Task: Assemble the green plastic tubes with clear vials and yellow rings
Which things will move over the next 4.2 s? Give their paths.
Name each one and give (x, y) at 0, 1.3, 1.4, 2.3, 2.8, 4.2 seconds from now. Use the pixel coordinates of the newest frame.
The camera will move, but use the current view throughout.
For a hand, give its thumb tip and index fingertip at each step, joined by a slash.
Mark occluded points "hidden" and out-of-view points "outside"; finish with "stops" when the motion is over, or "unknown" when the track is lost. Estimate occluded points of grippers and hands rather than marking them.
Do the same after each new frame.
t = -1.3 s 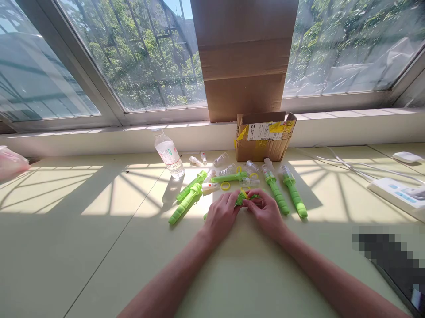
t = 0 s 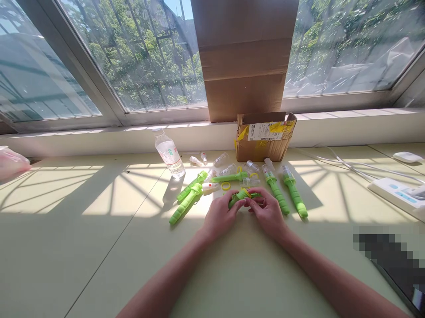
green plastic tube with yellow ring: (234, 200) (234, 210) (235, 210) (236, 204) (239, 200) (237, 200)
left hand: (244, 201)/(241, 195) (245, 199)/(246, 206) (245, 199)/(246, 206) (245, 212)/(239, 197) (238, 206)/(236, 202) (238, 203)/(236, 203)
right hand: (246, 199)/(248, 194) (245, 201)/(252, 200) (245, 201)/(252, 200) (246, 199)/(253, 199) (251, 193)/(258, 194) (250, 196)/(256, 194)

